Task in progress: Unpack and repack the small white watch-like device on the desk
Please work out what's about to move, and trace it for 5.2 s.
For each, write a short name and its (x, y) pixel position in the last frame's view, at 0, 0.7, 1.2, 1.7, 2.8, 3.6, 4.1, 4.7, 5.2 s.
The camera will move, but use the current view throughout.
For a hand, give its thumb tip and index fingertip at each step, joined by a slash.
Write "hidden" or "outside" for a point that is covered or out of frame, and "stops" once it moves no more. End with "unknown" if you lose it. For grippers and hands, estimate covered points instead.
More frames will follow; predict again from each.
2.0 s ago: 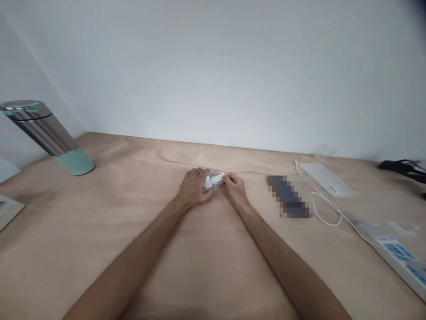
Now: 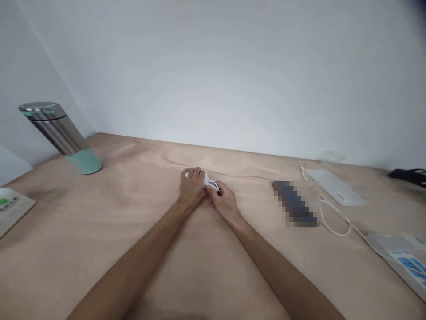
left hand: (204, 183)/(204, 177) (207, 187)/(208, 181) (207, 191)/(208, 176) (208, 185)/(207, 179) (208, 186)/(210, 182) (208, 190)/(207, 188) stops
right hand: (208, 186)/(207, 185) (208, 186)/(208, 182) (206, 188)/(207, 183) (218, 177)/(216, 181) (217, 180)/(215, 181) (212, 184)/(210, 183) stops

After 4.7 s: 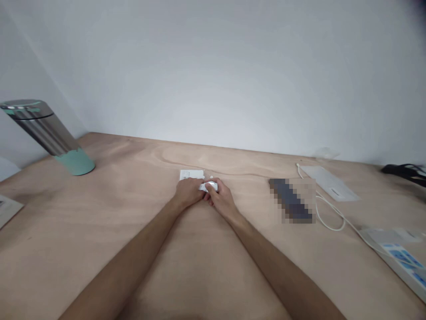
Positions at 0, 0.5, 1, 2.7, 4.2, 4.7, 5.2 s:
left hand: (203, 191)/(203, 189) (203, 191)/(203, 189) (206, 186)/(205, 179) stops
right hand: (206, 183)/(205, 183) (207, 183)/(205, 183) (215, 177)/(214, 178) unknown

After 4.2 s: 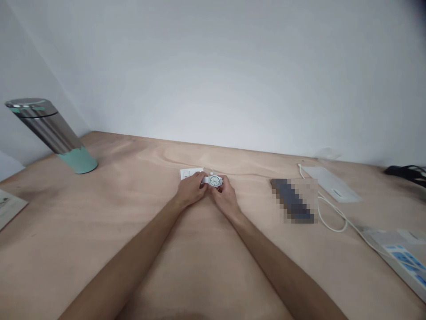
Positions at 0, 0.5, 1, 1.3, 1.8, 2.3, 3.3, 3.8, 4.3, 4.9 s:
white wristwatch: (214, 180) (214, 180) (214, 181) (214, 180) (215, 180) (213, 180) (211, 175) (215, 178) (219, 179) (227, 180)
clear plastic pouch with white label: (191, 172) (191, 172) (191, 172) (191, 172) (191, 172) (191, 172) (191, 172) (191, 172) (190, 174) (205, 178)
left hand: (205, 184)/(208, 178) (206, 183)/(207, 179) (206, 184)/(208, 178) (205, 184)/(208, 178) (205, 183)/(210, 177) (210, 187)/(209, 177) (209, 175)/(205, 172) (213, 182)/(210, 176) (209, 187)/(211, 173) (204, 184)/(203, 168)
right hand: (212, 186)/(213, 179) (212, 186)/(214, 179) (212, 186)/(214, 179) (212, 187)/(213, 180) (212, 186)/(216, 173) (210, 182)/(211, 176) (213, 177)/(211, 181) (215, 176)/(214, 182) (220, 173)/(218, 178) (232, 172)/(229, 179)

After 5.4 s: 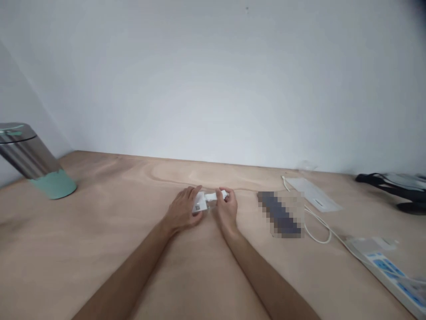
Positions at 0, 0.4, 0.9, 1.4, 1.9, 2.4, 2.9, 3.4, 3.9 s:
white wristwatch: (217, 196) (207, 194) (205, 198) (199, 201) (197, 198) (200, 196) stops
left hand: (200, 210)/(201, 187) (202, 207)/(200, 187) (203, 207)/(201, 187) (202, 207)/(200, 185) (199, 205)/(197, 192) (201, 203)/(196, 196) (193, 203)/(199, 189) stops
right hand: (218, 189)/(219, 189) (213, 193)/(210, 187) (207, 194)/(208, 190) (202, 196)/(198, 202) (197, 201)/(199, 205) (208, 197)/(208, 193) (199, 203)/(198, 204) stops

